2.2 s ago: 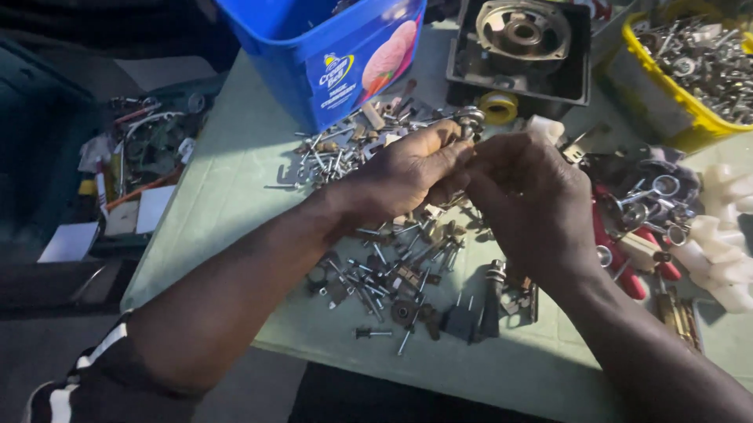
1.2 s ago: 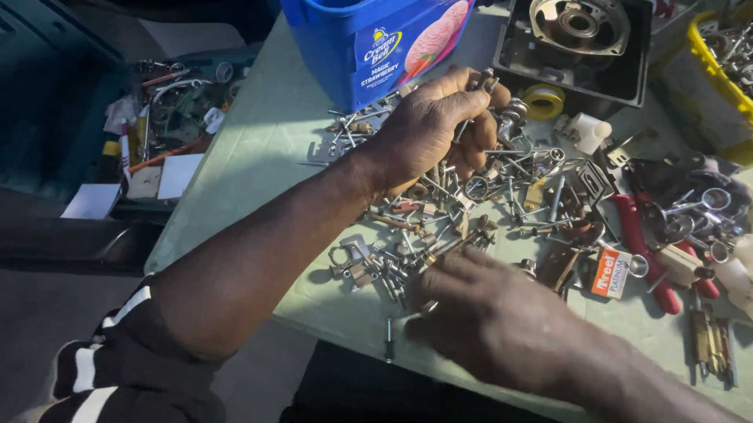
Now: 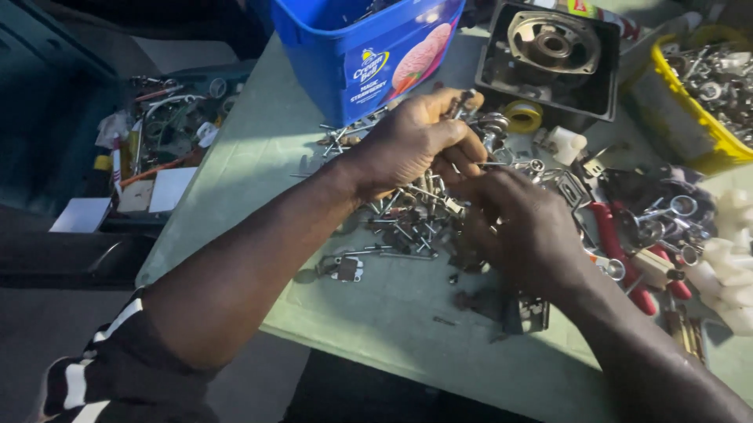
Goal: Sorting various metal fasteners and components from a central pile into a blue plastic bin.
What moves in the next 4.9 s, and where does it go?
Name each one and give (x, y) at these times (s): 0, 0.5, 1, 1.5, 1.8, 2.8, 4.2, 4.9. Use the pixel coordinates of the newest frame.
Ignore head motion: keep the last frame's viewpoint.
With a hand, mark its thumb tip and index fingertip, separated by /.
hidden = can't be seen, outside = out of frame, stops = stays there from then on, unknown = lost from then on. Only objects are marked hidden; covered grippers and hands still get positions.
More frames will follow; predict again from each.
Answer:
bunch of metal screws: (460, 108) (480, 135) (485, 127) (486, 119) (434, 73) (423, 92) (419, 88) (425, 92)
left hand: (467, 130)/(484, 102) (475, 159)/(500, 150) (486, 136)/(500, 131) (496, 131)/(498, 131) (449, 72)/(455, 84) (442, 102)/(455, 80) (443, 89)/(460, 86) (447, 95)/(456, 92)
right hand: (474, 211)/(457, 188) (512, 166)/(510, 150) (493, 151)/(501, 140) (484, 158)/(522, 128) (393, 267)/(362, 254) (429, 245)/(409, 238) (428, 253)/(439, 238) (484, 207)/(479, 200)

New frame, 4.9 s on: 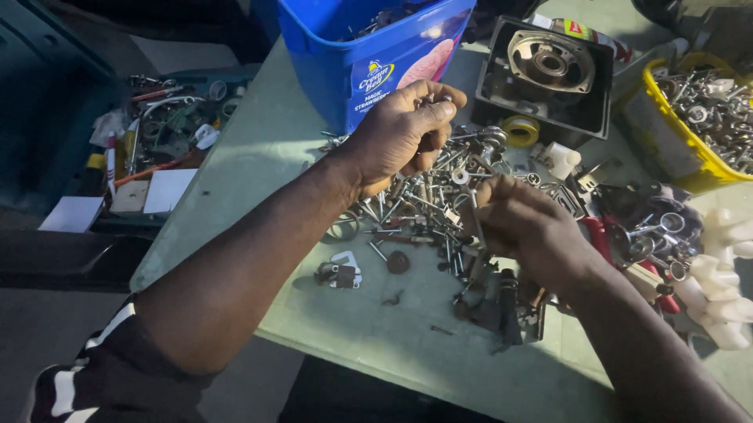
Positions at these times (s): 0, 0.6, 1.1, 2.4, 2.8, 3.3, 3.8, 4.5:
bunch of metal screws: (429, 103) (427, 96) (423, 91) (430, 116) (436, 132) (442, 119) (444, 90) outside
long silver bolt: (476, 216) (433, 214) hidden (464, 139) hidden hidden hidden hidden
left hand: (451, 107)/(459, 104) (448, 102)/(457, 95) (446, 96)/(457, 93) (455, 102)/(466, 128) (464, 107)/(460, 117) (479, 133)/(481, 135) (452, 103)/(451, 107) outside
right hand: (484, 217)/(480, 210) (455, 225)/(430, 215) (390, 233)/(404, 235) (454, 150)/(454, 138) (491, 119)/(481, 97) (489, 113)/(471, 80) (433, 202)/(441, 211) (496, 187)/(483, 185)

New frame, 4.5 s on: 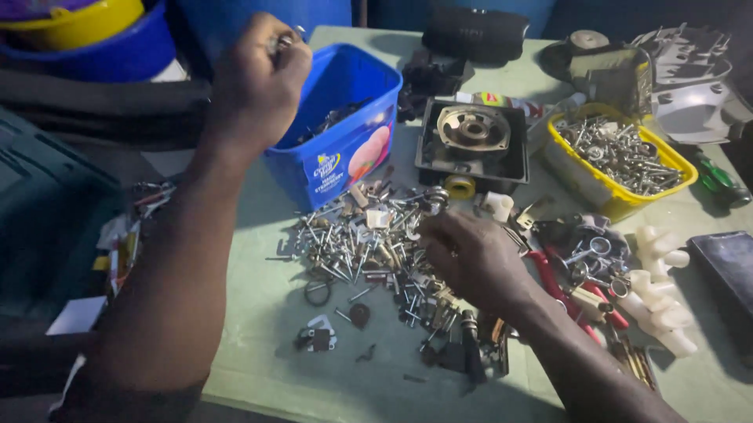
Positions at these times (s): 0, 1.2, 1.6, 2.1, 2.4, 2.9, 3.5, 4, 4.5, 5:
silver machine screw: hidden hidden hidden hidden (460, 199) (454, 201) (464, 200) (448, 209) (450, 205) (456, 203)
small pale square part: (378, 219) (378, 219) (378, 219) (378, 219) (393, 218) (407, 219) (392, 192) (374, 166) hidden hidden
left hand: (296, 46)/(295, 48) (405, 221)/(396, 217) (404, 201)/(405, 200) (382, 191)/(394, 180) (391, 210)/(390, 214) (399, 217)/(399, 213) (390, 177)/(399, 181) (368, 161)/(374, 167) (380, 177)/(395, 180) (387, 214)/(380, 215)
right hand: (432, 239)/(423, 238) (470, 218)/(454, 197) (468, 225)/(459, 204) (439, 253)/(457, 241) (479, 219)/(466, 193) (470, 215)/(457, 202) (469, 220)/(459, 204) (460, 228)/(442, 209) (459, 226)/(446, 219) (466, 195)/(458, 219)

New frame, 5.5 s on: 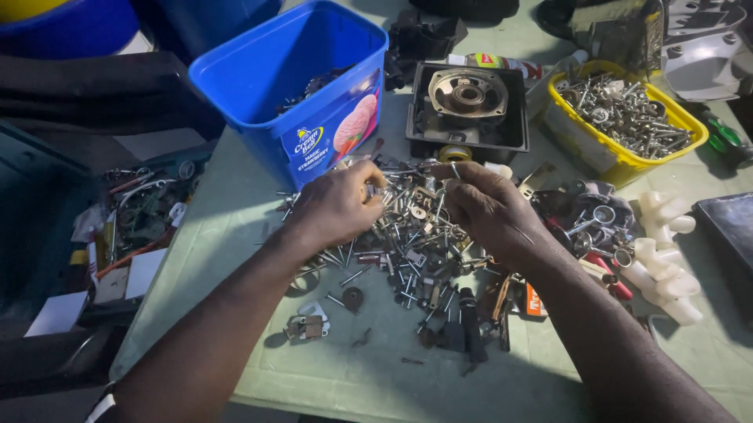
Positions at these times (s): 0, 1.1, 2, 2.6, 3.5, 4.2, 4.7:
handful of long screws: hidden hidden hidden hidden hidden (342, 146) (328, 153)
left hand: (379, 202)/(380, 191) (351, 182)/(372, 181) (370, 163)/(369, 165) (388, 181)/(395, 179) (426, 210)/(425, 221) (333, 162)/(337, 174) (340, 136)/(338, 191)
right hand: (448, 184)/(430, 178) (445, 188)/(433, 196) (439, 188)/(437, 196) (469, 182)/(450, 163) (441, 186)/(426, 172) (456, 179)/(427, 177) (445, 175)/(415, 196)

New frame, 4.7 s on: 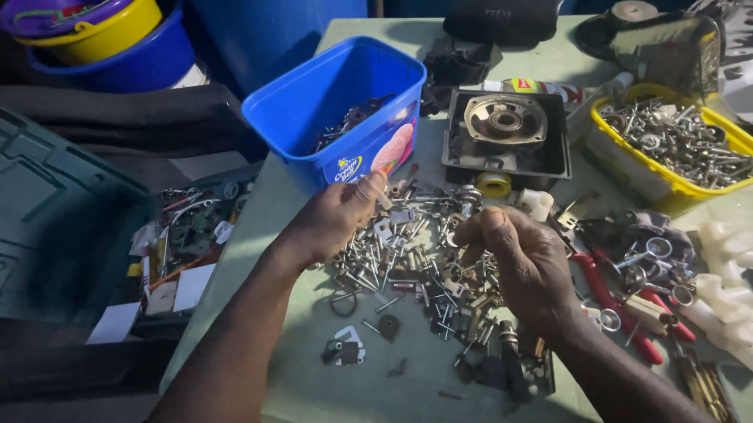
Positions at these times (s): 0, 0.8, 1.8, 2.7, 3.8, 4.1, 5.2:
handful of long screws: (368, 183) (358, 198) (359, 200) (232, 173) (340, 152) (322, 104) hidden
left hand: (381, 168)/(376, 220) (367, 197)/(352, 218) (365, 187)/(375, 194) (237, 157)/(249, 162) (364, 162)/(369, 114) (344, 111)/(336, 110) (336, 234)/(341, 227)
right hand: (486, 208)/(454, 227) (470, 214)/(453, 245) (462, 224)/(452, 247) (272, 297)/(285, 305) (474, 219)/(460, 216) (446, 239)/(443, 239) (440, 249)/(441, 254)

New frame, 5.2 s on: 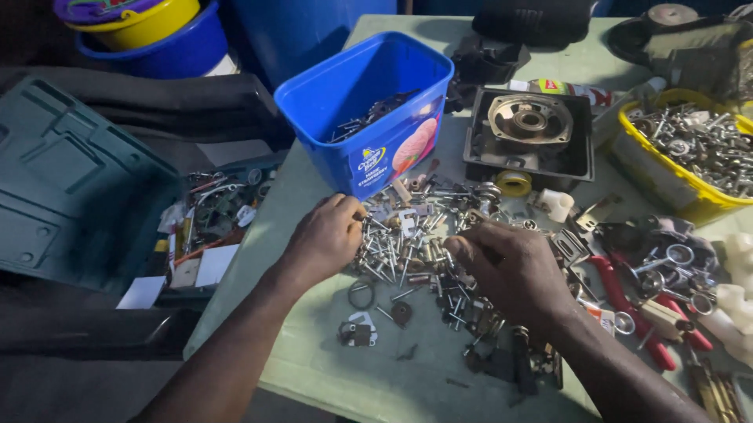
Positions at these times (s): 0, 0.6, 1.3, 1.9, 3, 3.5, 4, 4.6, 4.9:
left hand: (355, 223)/(361, 217) (410, 199)/(425, 192) (302, 226)/(310, 224) (341, 253)/(343, 262) (462, 155)/(452, 165) (409, 217)/(412, 218) (409, 217)/(411, 218) (392, 202)/(400, 205) (399, 214)/(406, 215)
right hand: (457, 242)/(458, 247) (423, 281)/(416, 269) (447, 268)/(454, 266) (454, 262)/(464, 262) (463, 260)/(467, 262) (543, 220)/(558, 214) (542, 239)/(544, 225) (575, 160)/(570, 143) (517, 204)/(515, 193)

